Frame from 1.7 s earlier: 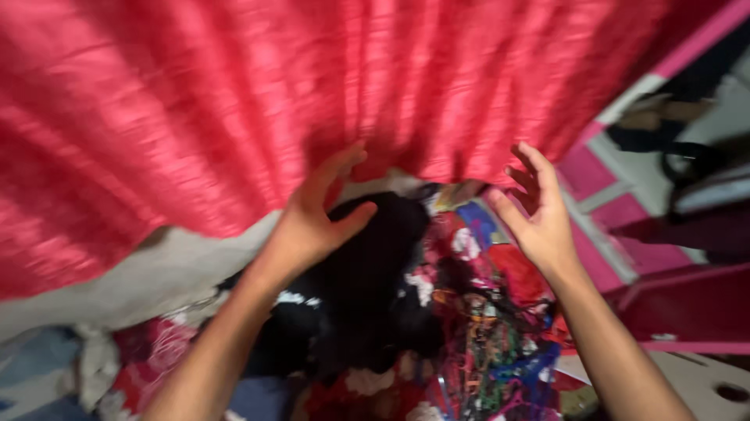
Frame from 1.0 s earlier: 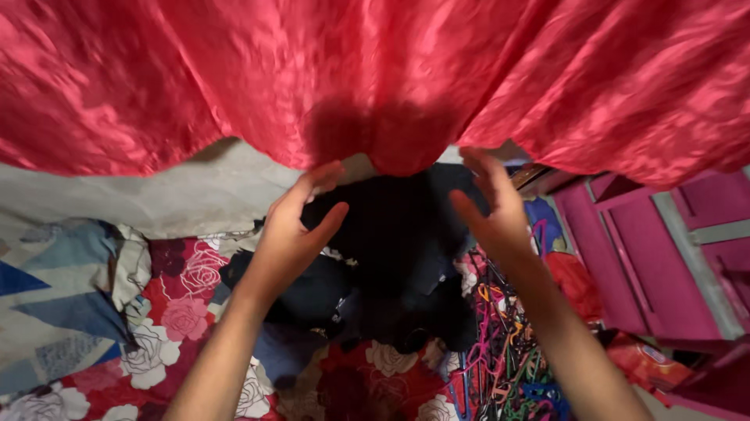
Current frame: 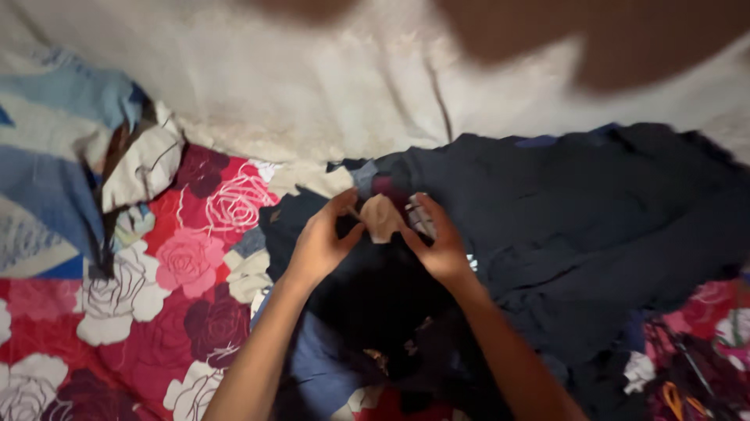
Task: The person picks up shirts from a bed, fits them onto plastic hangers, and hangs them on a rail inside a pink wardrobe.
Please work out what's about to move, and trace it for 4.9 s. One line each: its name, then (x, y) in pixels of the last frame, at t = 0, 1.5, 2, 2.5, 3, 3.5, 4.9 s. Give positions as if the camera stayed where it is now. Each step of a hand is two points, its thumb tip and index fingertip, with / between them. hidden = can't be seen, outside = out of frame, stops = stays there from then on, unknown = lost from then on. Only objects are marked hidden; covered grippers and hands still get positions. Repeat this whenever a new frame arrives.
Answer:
black printed T-shirt: (369, 287) (446, 221) (460, 229) (481, 247) (526, 256) (606, 296) outside
left hand: (360, 227)/(349, 189) (436, 142)/(446, 127) (450, 125)/(437, 137) (521, 151)/(514, 158) (510, 193)/(516, 167) (648, 153)/(640, 134) outside
right hand: (404, 232)/(416, 198) (489, 177)/(487, 162) (553, 206)/(553, 188) (569, 235)/(598, 177) (722, 217)/(729, 222) outside outside

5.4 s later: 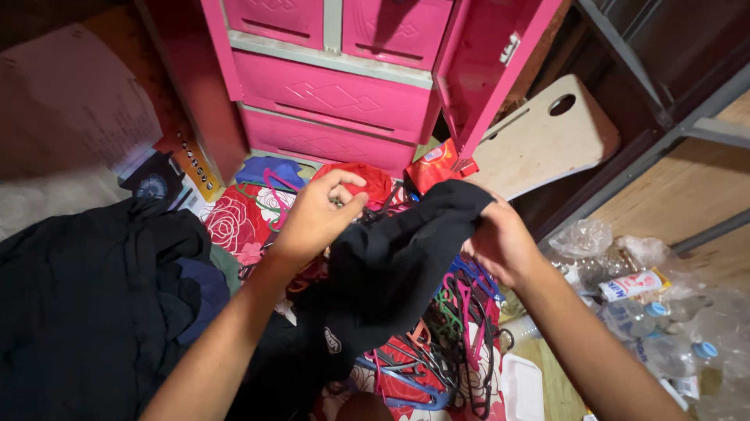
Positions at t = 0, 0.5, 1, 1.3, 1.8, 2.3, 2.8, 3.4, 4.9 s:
black printed T-shirt: (381, 275) (342, 326) (334, 332) (334, 332) (334, 332) (334, 332) (350, 334) (357, 311) (357, 214)
black plastic hanger: hidden hidden (460, 326) (475, 329) (483, 333) (439, 283) (397, 285) (396, 256) (447, 172)
left hand: (365, 203)/(364, 188) (368, 276)/(365, 264) (411, 288)/(409, 277) (445, 307)/(445, 296) (469, 331)/(467, 316) (423, 294)/(420, 285) (354, 286)/(345, 270) (366, 261)/(367, 252) (310, 172)/(335, 165)
right hand: (472, 199)/(451, 189) (395, 322)/(378, 290) (441, 308)/(437, 297) (475, 328)/(472, 318) (489, 340)/(487, 340) (458, 307)/(452, 303) (415, 295)/(412, 294) (411, 259)/(407, 264) (473, 181)/(461, 196)

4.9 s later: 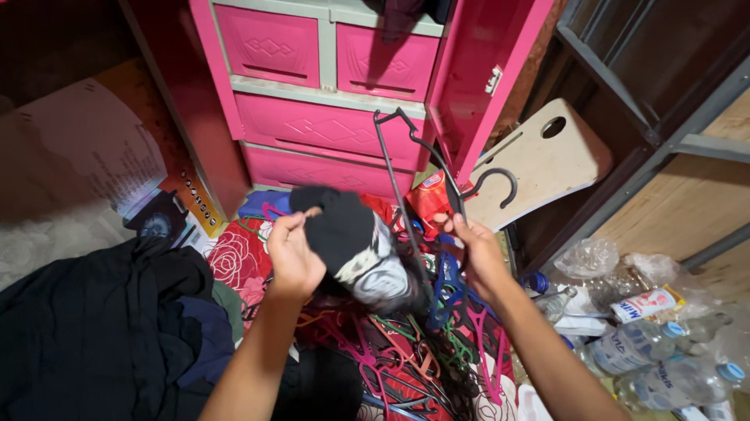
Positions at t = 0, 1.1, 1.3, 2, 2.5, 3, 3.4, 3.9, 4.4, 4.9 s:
black printed T-shirt: (349, 251) (362, 325) (373, 320) (357, 340) (370, 330) (361, 364) (366, 333) (371, 332) (364, 333) (359, 296)
black plastic hanger: (431, 210) (401, 247) (414, 242) (412, 343) (412, 262) (423, 334) (424, 281) (402, 248) (402, 234) (414, 232)
left hand: (299, 217)/(322, 208) (373, 296)/(360, 276) (370, 284)/(374, 269) (368, 281)/(378, 281) (357, 278)/(341, 259) (369, 375)/(364, 364) (341, 292)/(339, 276) (363, 255)/(350, 257) (362, 272)/(356, 265) (347, 203)/(341, 190)
right hand: (459, 217)/(449, 232) (420, 242)/(411, 256) (438, 239)/(425, 252) (391, 316)/(374, 288) (405, 277)/(401, 256) (411, 356)/(418, 349) (415, 290)/(409, 289) (403, 252)/(392, 262) (407, 242)/(396, 256) (415, 258)/(418, 258)

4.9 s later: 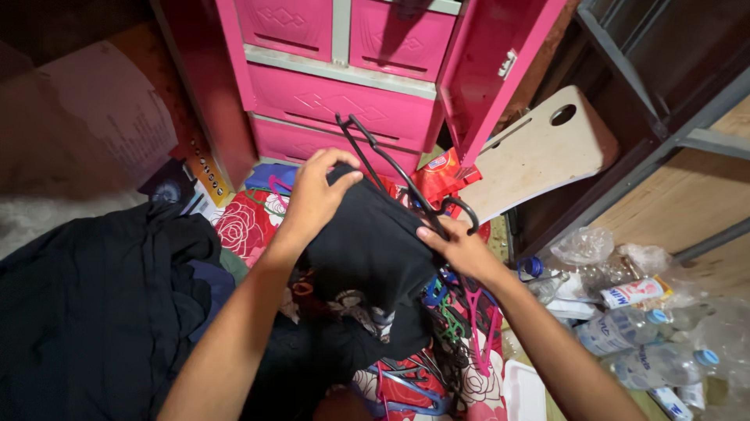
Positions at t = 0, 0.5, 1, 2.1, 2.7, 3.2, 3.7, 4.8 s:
black printed T-shirt: (363, 269) (354, 264) (376, 294) (354, 330) (360, 324) (356, 331) (366, 318) (367, 297)
black plastic hanger: (422, 208) (429, 263) (400, 190) (412, 169) (393, 270) (399, 264) (403, 255) (388, 220)
left hand: (358, 174)/(353, 161) (317, 143)/(315, 142) (324, 224)/(320, 212) (362, 273)/(372, 265) (332, 263)/(322, 252) (320, 279)/(308, 273) (316, 244)/(313, 253) (356, 222)/(342, 214)
right hand: (420, 234)/(423, 235) (422, 273)/(412, 269) (406, 206)/(402, 213) (417, 182)/(411, 203) (403, 287)/(409, 282) (419, 278)/(426, 269) (434, 261)/(444, 256) (412, 219)/(411, 209)

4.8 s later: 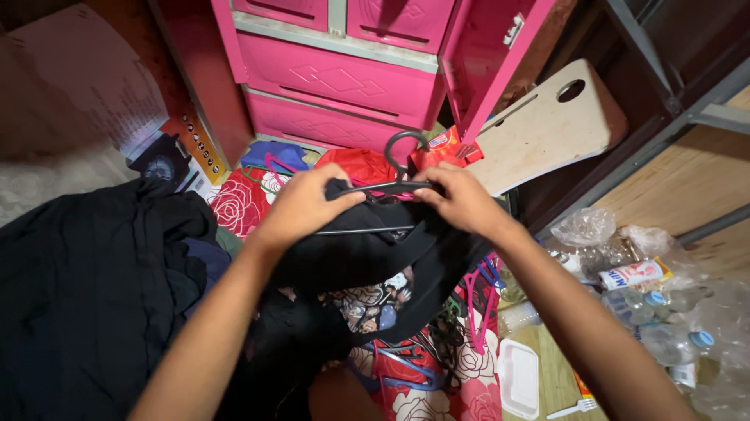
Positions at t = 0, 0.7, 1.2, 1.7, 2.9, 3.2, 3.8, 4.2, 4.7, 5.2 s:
black printed T-shirt: (369, 275) (371, 267) (383, 265) (375, 262) (380, 262) (361, 196) outside outside outside outside
black plastic hanger: (393, 196) (434, 171) (439, 173) (419, 197) (390, 198) (361, 73) outside outside outside outside
left hand: (359, 197)/(345, 188) (299, 180)/(294, 164) (295, 178)/(291, 175) (310, 170)/(308, 165) (327, 213)/(332, 196) (291, 78)/(242, 23) outside outside outside outside
right hand: (417, 196)/(417, 185) (452, 177)/(463, 176) (460, 176)/(471, 169) (448, 201)/(443, 191) (453, 207)/(450, 189) (439, 133)/(430, 137) outside outside unknown

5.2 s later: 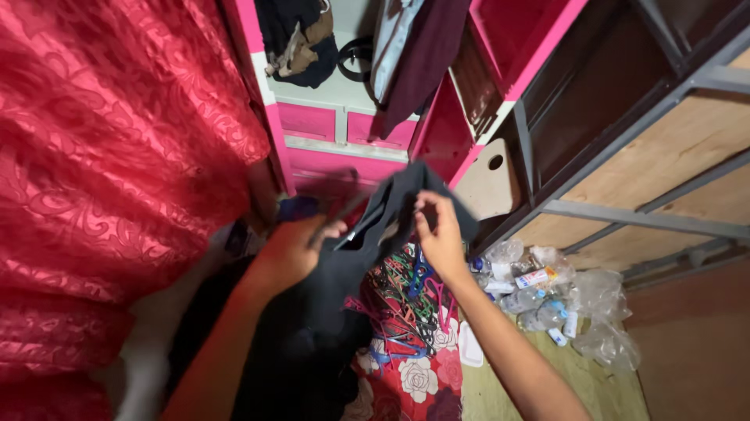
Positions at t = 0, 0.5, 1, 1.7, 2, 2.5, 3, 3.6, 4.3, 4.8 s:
black printed T-shirt: (340, 275) (364, 220) (397, 235) (365, 144) (358, 124) outside outside outside (376, 7) (376, 7)
black plastic hanger: (346, 213) (383, 137) (404, 182) (371, 75) (377, 32) outside outside outside hidden hidden
left hand: (329, 229)/(339, 223) (327, 127)/(309, 109) (350, 203)/(360, 179) (334, 92)/(337, 80) (337, 11)/outside outside outside outside (336, 69)/(332, 35) (283, 162)/(261, 128)
right hand: (419, 215)/(423, 198) (484, 147)/(475, 108) (471, 198)/(459, 193) (417, 78)/(424, 66) (408, 65)/(410, 74) outside outside outside (408, 53)/(417, 23) (329, 135)/(327, 104)

